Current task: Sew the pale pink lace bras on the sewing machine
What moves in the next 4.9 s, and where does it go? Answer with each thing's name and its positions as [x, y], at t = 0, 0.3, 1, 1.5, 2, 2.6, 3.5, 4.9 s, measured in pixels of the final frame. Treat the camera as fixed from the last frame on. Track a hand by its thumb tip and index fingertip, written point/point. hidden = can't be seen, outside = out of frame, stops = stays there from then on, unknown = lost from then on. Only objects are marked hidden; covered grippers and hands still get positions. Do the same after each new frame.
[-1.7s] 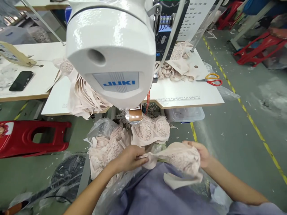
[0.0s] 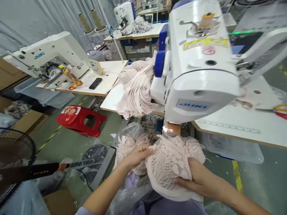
pale pink lace bra: [170, 167] [194, 178] [178, 153] [178, 143] [175, 143] [183, 145] [176, 141] hidden
red and yellow scissors: [278, 111] [278, 111] [278, 111] [278, 111] [278, 111] [278, 111] [278, 111] [224, 105]
left hand: [153, 147]/[153, 154] [183, 159]/[171, 160] [176, 137]/[166, 143] [168, 122]/[162, 125] [164, 121]/[160, 125] [160, 123]/[157, 125] [169, 125]/[162, 130] unknown
right hand: [171, 180]/[168, 179] [209, 197]/[203, 193] [179, 136]/[182, 143] [177, 124]/[178, 129] [182, 144]/[169, 133] [199, 150]/[195, 156] [180, 129]/[185, 137] [223, 110]/[223, 104]

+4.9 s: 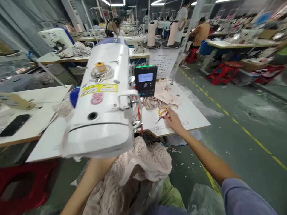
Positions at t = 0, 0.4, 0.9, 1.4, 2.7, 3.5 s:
pale pink lace bra: hidden [134, 168] [131, 167] [135, 165] [121, 174] [133, 167]
right hand: [165, 117]/[164, 112] [131, 155]/[132, 138] [133, 150]/[138, 155] [133, 149]/[136, 149] [155, 196]/[158, 194] [128, 151]/[140, 153]

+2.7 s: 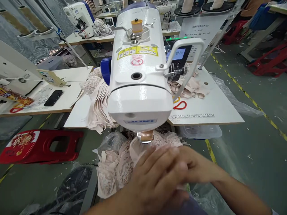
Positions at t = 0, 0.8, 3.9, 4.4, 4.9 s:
pale pink lace bra: [143, 149] [150, 144] hidden [172, 144] [172, 144]
pale pink lace bra: hidden hidden hidden [183, 185] [156, 167]
left hand: [176, 185]/[173, 164] [138, 131]/[136, 135] unknown
right hand: [177, 175]/[176, 174] [147, 131]/[157, 136] unknown

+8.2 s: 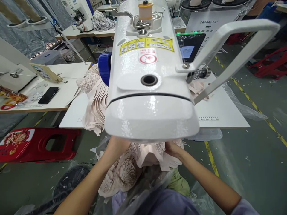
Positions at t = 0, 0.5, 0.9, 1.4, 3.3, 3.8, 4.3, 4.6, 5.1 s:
pale pink lace bra: [153, 153] [159, 151] [178, 161] [155, 156] [168, 154] [156, 155] [171, 164] [171, 164] hidden
pale pink lace bra: hidden hidden hidden hidden [114, 172] [115, 172] [149, 200] [175, 192] [155, 161]
left hand: [132, 131]/[129, 138] [133, 130]/[131, 135] [174, 190]/[176, 170] [139, 136]/[138, 141] [144, 167]/[146, 154] [104, 189]/[102, 201] [140, 175]/[139, 180] [162, 175]/[148, 182] [142, 142]/[130, 153]

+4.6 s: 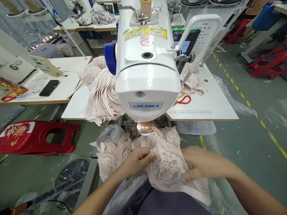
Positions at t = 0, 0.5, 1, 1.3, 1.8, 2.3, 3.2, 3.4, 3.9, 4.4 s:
pale pink lace bra: [168, 166] [152, 141] [153, 140] [149, 140] [158, 139] [152, 145] [152, 140] [153, 140] [151, 139] [157, 135]
left hand: [157, 154]/[145, 162] [141, 127]/[130, 136] [138, 124]/[136, 127] [134, 124]/[126, 131] [131, 123]/[131, 126] [176, 177]/[170, 161] [133, 123]/[124, 128] [132, 122]/[127, 127] [126, 120]/[126, 124] [127, 131]/[129, 129]
right hand: [174, 182]/[171, 165] [151, 126]/[156, 132] [151, 122]/[152, 124] [159, 150]/[153, 150] [171, 144]/[171, 150] [169, 173]/[169, 178] [149, 123]/[153, 125] [151, 123]/[154, 125] [159, 134]/[149, 129] [176, 121]/[177, 121]

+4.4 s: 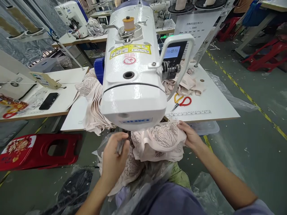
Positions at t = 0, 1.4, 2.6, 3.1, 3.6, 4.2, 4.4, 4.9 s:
pale pink lace bra: [158, 142] [152, 148] [167, 146] [158, 148] [165, 147] hidden hidden hidden
pale pink lace bra: hidden hidden [114, 168] [118, 167] [147, 190] [161, 159] [154, 147] [153, 146]
left hand: [126, 141]/[127, 139] [131, 131]/[130, 134] [143, 162]/[146, 151] [109, 175]/[105, 185] [135, 164]/[135, 171] [152, 145]/[144, 157] [139, 133]/[134, 140] [136, 131]/[133, 135]
right hand: [175, 126]/[176, 126] [149, 131]/[158, 135] [195, 138]/[201, 143] [146, 151]/[149, 138] [156, 211]/[164, 206] [157, 144]/[162, 150] [152, 130]/[161, 137] [152, 129]/[153, 135]

